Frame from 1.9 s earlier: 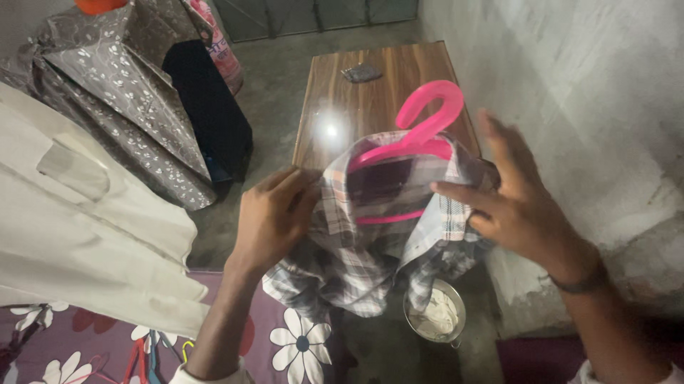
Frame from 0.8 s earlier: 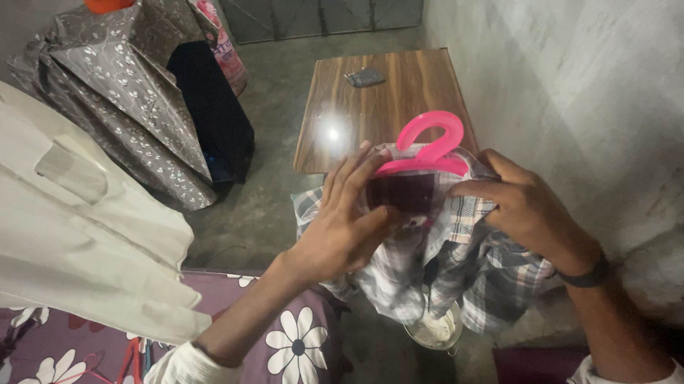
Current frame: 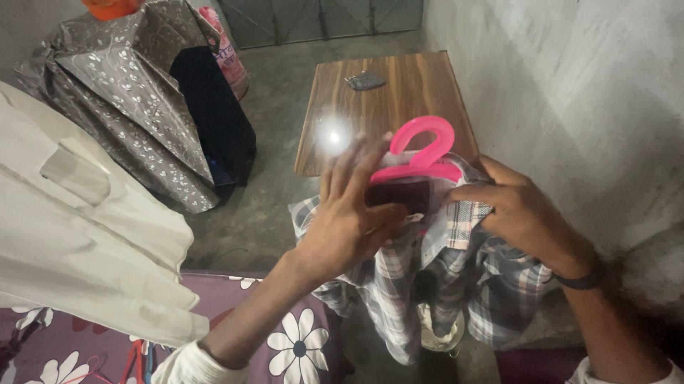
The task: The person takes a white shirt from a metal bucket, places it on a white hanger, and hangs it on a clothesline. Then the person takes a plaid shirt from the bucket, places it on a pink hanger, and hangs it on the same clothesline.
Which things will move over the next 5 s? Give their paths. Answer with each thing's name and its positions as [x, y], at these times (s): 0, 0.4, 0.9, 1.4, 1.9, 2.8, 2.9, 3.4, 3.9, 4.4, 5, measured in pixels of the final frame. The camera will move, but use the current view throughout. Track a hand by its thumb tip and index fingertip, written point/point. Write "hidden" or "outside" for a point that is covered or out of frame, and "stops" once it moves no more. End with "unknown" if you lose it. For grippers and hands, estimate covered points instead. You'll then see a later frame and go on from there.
plaid shirt: [417, 256] [412, 267] [386, 272] [400, 271] [406, 269] [405, 272] [404, 272] [405, 280] [406, 285] [406, 292] [399, 288]
thick pink plastic hanger: [421, 163] [407, 174] [417, 176] [416, 169] [418, 170] [420, 170] [420, 170] [424, 175] [419, 175] [422, 181] [422, 188]
left hand: [394, 228]/[402, 212] [396, 210]/[407, 193] [399, 215]/[410, 203] [405, 210]/[416, 191] [406, 211]/[413, 196] [407, 209]/[417, 193] [406, 211]/[417, 192] [413, 217]/[423, 200] [417, 213]/[418, 206] [412, 258]/[422, 209] [411, 241]/[425, 211]
right hand: [488, 214]/[450, 193] [471, 225]/[434, 214] [485, 264]/[468, 246] [476, 254]/[478, 240] [488, 246]/[479, 238] [477, 259]/[475, 246] [473, 264]/[469, 253] [446, 248]/[447, 234] [433, 223]/[437, 211] [437, 228]/[438, 209] [427, 226]/[435, 226]

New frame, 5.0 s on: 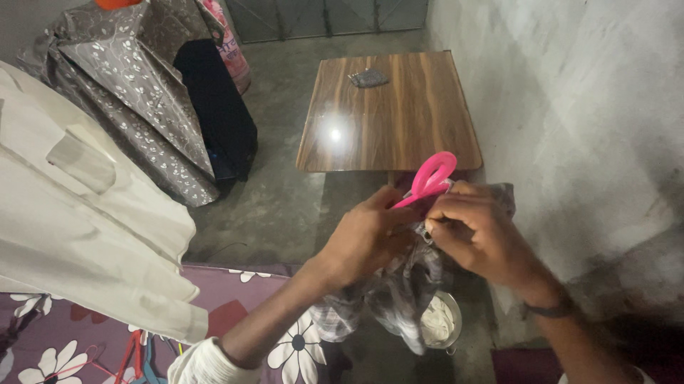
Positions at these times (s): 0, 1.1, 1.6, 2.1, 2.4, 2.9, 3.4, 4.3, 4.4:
plaid shirt: [398, 288] [391, 296] [378, 297] [391, 301] [394, 296] [392, 288] [395, 296] stops
thick pink plastic hanger: [423, 189] [419, 190] [408, 199] [409, 205] [408, 200] [400, 195] [405, 198] [410, 203] [411, 204]
left hand: [411, 241]/[426, 212] [406, 252]/[427, 210] [387, 249]/[404, 231] [412, 276]/[424, 223] [409, 257]/[415, 232] [414, 249]/[416, 234] [417, 252]/[423, 237] [412, 257]/[415, 240] [416, 259]/[419, 239]
right hand: [428, 227]/[436, 227] [427, 218]/[426, 208] [425, 257]/[442, 251] [428, 269]/[428, 264] [437, 265]/[435, 259] [432, 264]/[429, 258] [428, 261]/[428, 252] [420, 267]/[421, 262] [426, 266]/[425, 258]

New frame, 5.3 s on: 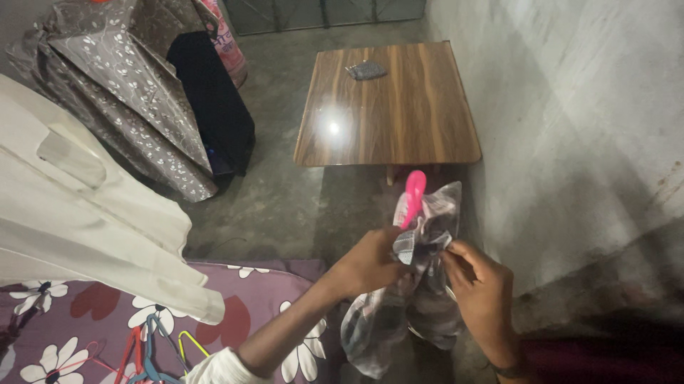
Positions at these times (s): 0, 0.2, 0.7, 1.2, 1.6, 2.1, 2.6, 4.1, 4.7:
plaid shirt: [411, 293] [416, 289] [393, 285] [414, 262] [415, 264] [407, 266] [384, 266] [372, 281] [382, 266]
thick pink plastic hanger: [413, 203] [415, 202] [415, 208] [426, 196] [413, 207] [423, 199] [406, 181] [351, 182] [349, 179]
left hand: [407, 268]/[420, 238] [404, 265]/[416, 228] [385, 279]/[414, 235] [381, 253]/[405, 226] [426, 229]/[429, 194] [428, 201]/[427, 188] [405, 174]/[401, 169] [356, 154]/[354, 158] [355, 158]/[353, 165]
right hand: [442, 256]/[445, 240] [441, 257]/[446, 245] [468, 259]/[466, 245] [478, 207]/[476, 196] [475, 210]/[471, 194] [440, 203]/[435, 198] [460, 200]/[461, 185] [474, 225]/[483, 206] [513, 205]/[507, 195]

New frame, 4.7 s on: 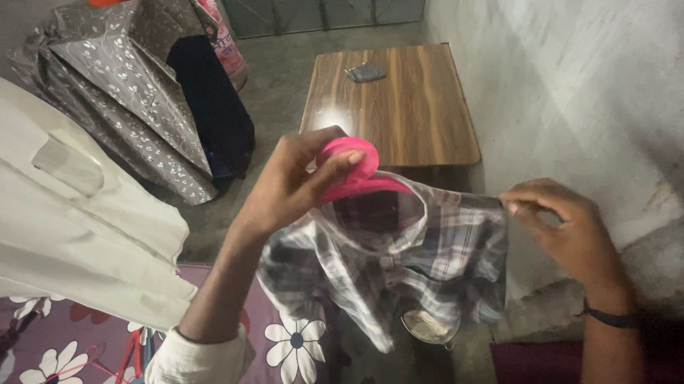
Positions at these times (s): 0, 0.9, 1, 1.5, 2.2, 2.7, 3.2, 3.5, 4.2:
plaid shirt: [385, 267] [384, 278] [385, 277] [382, 281] [422, 234] [416, 255] [418, 260] [413, 245] [348, 229]
thick pink plastic hanger: [353, 179] [347, 178] [347, 179] [373, 182] [473, 130] [494, 148] [471, 131] [434, 121] [333, 113]
left hand: [358, 158]/[356, 166] [343, 147]/[343, 161] [340, 147]/[344, 163] [376, 154]/[378, 163] [309, 195]/[300, 168] [291, 185]/[301, 203] [273, 173]/[285, 165] [302, 193]/[287, 187] [213, 212]/[205, 209]
right hand: [515, 209]/[509, 199] [530, 214]/[519, 216] [516, 221]/[509, 220] [468, 222]/[461, 202] [541, 189]/[538, 176] [553, 203]/[550, 195] [540, 188]/[537, 178] [517, 175]/[512, 163] [449, 165]/[441, 144]

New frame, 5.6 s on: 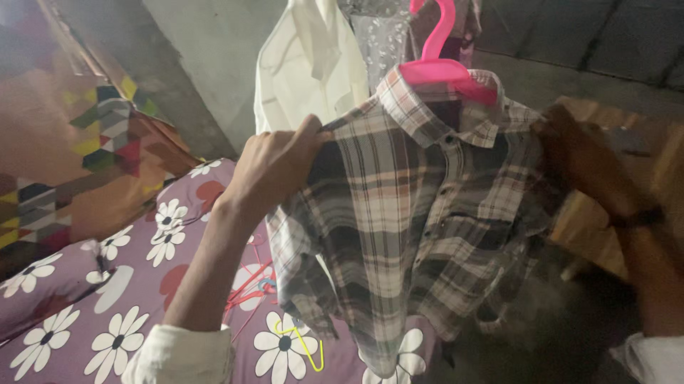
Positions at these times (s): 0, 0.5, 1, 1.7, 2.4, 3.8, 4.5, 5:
plaid shirt: [411, 208] [375, 148] [371, 98] [374, 139] [360, 130] [391, 112] stops
thick pink plastic hanger: [431, 59] [381, 11] outside [366, 1] [372, 6] hidden hidden hidden
left hand: [321, 137]/[309, 135] [279, 74]/[273, 64] [269, 1]/outside [289, 83]/[273, 81] [264, 112]/[255, 86] [365, 175]/[349, 134] [379, 206]/[358, 168] [360, 241]/[337, 207]
right hand: [540, 134]/[545, 123] [488, 87]/[480, 72] [479, 16]/[475, 1] [461, 59]/[459, 54] [461, 72]/[465, 69] [384, 172]/[396, 132] [382, 203]/[394, 167] [362, 240]/[372, 204]

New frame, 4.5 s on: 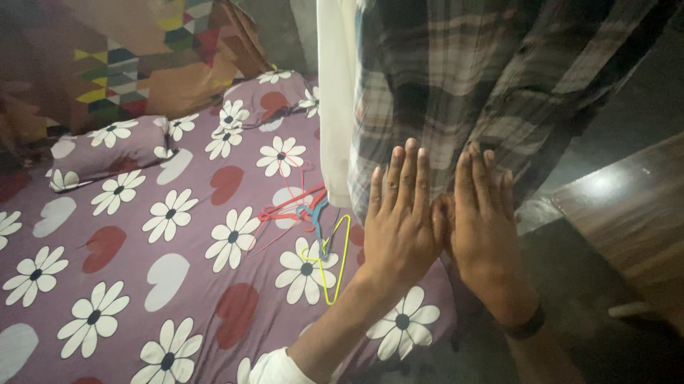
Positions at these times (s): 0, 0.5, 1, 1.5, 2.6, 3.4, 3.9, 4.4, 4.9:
blue plastic hanger: [316, 217] [316, 217] [316, 217] [316, 217] [316, 217] [316, 217] [299, 237] [300, 243] [301, 254]
left hand: [439, 202]/[419, 151] [408, 239]/[387, 194] [347, 275]/[321, 241] [314, 285]/[296, 255] [304, 291]/[294, 273] [311, 276]/[304, 264] [307, 280]/[301, 268] [311, 285]/[306, 272] [313, 295]/[311, 281]
right hand: [443, 198]/[468, 154] [411, 238]/[430, 196] [352, 277]/[362, 239] [319, 285]/[326, 251] [306, 293]/[310, 271] [312, 278]/[313, 263] [311, 282]/[308, 273] [312, 284]/[311, 280] [318, 301]/[315, 297]

